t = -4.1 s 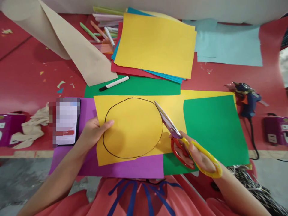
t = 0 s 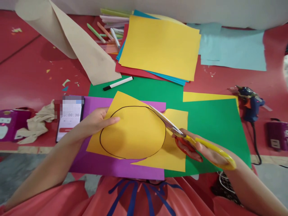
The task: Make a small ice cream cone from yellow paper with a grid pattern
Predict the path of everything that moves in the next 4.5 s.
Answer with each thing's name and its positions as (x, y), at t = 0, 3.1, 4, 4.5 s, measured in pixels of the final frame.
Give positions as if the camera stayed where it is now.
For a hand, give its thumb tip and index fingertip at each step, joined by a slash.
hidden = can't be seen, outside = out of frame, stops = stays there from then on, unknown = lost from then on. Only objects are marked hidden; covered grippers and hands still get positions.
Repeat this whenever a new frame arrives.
yellow paper with drawn circle: (133, 132) (132, 121) (132, 123) (133, 125)
left hand: (120, 121)/(121, 114) (112, 129)/(111, 123) (113, 124)/(109, 115) (113, 127)/(110, 117)

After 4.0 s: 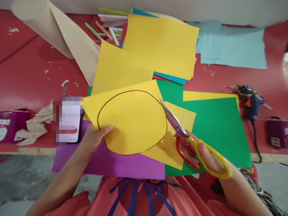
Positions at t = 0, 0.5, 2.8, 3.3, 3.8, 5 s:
scissors with red and yellow handles: (188, 139) (189, 138) (185, 139) (185, 140) (182, 138) (183, 136)
yellow paper with drawn circle: (132, 122) (134, 125) (132, 136) (132, 136) hidden (126, 119)
left hand: (113, 124)/(109, 115) (114, 127)/(110, 117) (112, 127)/(111, 122) (108, 125)/(109, 119) unknown
right hand: (200, 143)/(177, 142) (199, 140)/(178, 142) (197, 143)/(176, 147) (194, 146)/(178, 146) (190, 137)/(171, 138) (191, 141)/(174, 141)

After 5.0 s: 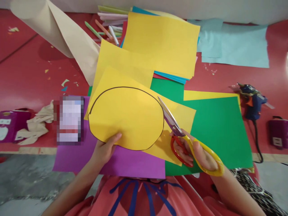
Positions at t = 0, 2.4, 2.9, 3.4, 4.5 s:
yellow paper with drawn circle: (126, 118) hidden (127, 122) (130, 123) (131, 125)
right hand: (192, 141)/(174, 141) (198, 149)/(173, 138) (197, 148)/(174, 139) (196, 142)/(172, 139) unknown

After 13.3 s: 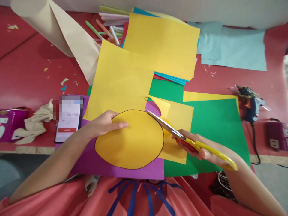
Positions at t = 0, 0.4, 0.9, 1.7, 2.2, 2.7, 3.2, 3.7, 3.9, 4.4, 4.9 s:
scissors with red and yellow handles: (186, 139) (186, 139) (185, 138) (192, 108) (200, 100) stops
yellow paper with drawn circle: (130, 139) (129, 140) (129, 139) (139, 104) (142, 98) (147, 97) (145, 93) (151, 114) (150, 116) (144, 116) (146, 111)
yellow paper offcut with pointed tail: (175, 145) (175, 145) (175, 145) (175, 145) (175, 145) (179, 137) stops
curled yellow paper trimming: (164, 110) (165, 111) (165, 111) (173, 112) (175, 106) (180, 101) (174, 96) stops
green paper sheet: (216, 129) (216, 129) (216, 129) (216, 129) (216, 129) (224, 130) (221, 128) stops
left hand: (128, 125)/(129, 124) (128, 125)/(128, 124) (128, 123)/(130, 119) (126, 99)/(129, 96) (130, 94)/(133, 91) (131, 94)/(136, 90) (127, 91)/(133, 86) (141, 113)/(145, 95) (142, 114)/(145, 96) (140, 110)/(143, 98) (139, 104)/(140, 96)

